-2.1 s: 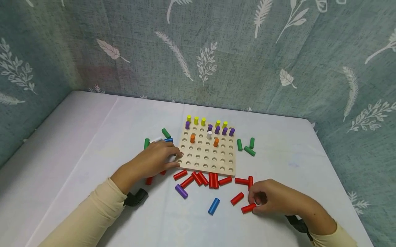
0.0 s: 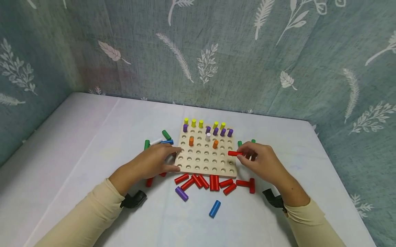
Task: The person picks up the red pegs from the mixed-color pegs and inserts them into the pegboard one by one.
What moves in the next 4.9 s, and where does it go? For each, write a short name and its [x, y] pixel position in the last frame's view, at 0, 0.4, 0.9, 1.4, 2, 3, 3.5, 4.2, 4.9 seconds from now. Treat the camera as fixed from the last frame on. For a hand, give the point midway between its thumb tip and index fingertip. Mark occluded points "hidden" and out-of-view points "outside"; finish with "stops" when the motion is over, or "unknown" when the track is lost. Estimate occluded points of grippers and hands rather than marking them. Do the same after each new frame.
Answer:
red peg: [235, 154] [237, 153] [237, 154] [237, 157] [235, 159] [235, 160] stops
right hand: [232, 155] [233, 155] [234, 155] [233, 159] [231, 160] [230, 160] [229, 161] stops

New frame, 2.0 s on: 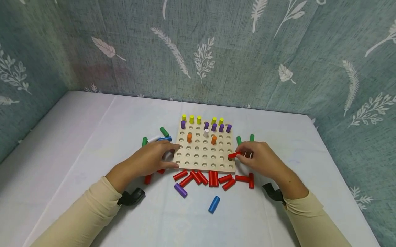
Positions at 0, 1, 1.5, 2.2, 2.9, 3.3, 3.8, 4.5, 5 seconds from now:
right hand: [230, 156] [229, 156] [228, 157] [227, 157] [225, 159] [225, 158] [232, 159] [240, 165] [237, 173]

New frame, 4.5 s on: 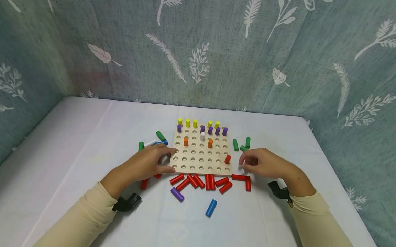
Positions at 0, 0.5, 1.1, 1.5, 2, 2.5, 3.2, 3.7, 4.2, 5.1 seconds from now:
red peg: [239, 178] [237, 177] [237, 177] [237, 176] [238, 174] [236, 168] [233, 164] [232, 165] [230, 166] [229, 166]
right hand: [236, 168] [234, 175] [231, 179] [230, 179] [231, 177] [231, 171] [228, 167] [228, 166] [226, 166] [224, 168]

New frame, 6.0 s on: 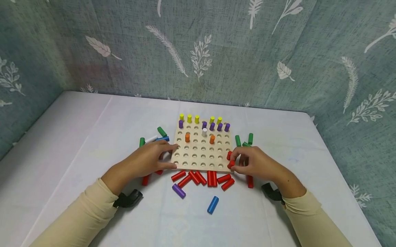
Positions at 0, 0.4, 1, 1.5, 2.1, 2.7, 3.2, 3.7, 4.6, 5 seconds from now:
red peg: [250, 181] [250, 181] [250, 181] [250, 181] [250, 181] [250, 181] [250, 181] [246, 180] [243, 172] [240, 165]
right hand: [226, 166] [226, 166] [226, 166] [230, 164] [238, 167] [243, 173] [243, 177] [241, 178] [239, 174] [237, 168]

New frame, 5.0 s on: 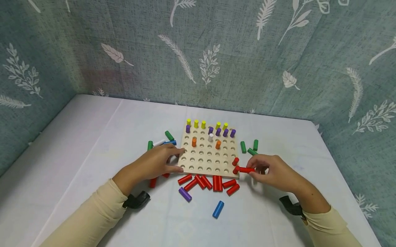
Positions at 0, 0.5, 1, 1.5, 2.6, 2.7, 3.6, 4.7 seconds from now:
red peg: [246, 169] [242, 161] [237, 155] [230, 153] [229, 160] stops
right hand: [243, 172] [237, 163] [232, 156] [225, 152] [223, 159] stops

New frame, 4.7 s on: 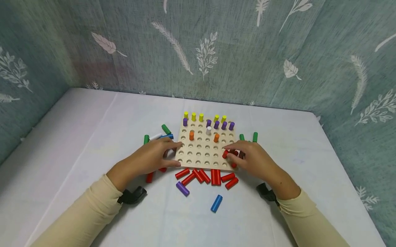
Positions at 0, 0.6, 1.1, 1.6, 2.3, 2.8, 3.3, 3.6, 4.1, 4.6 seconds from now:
right hand: [220, 154] [223, 151] [221, 160] [219, 172] [224, 180] [226, 184] [225, 186] [224, 187] [221, 186] [222, 179]

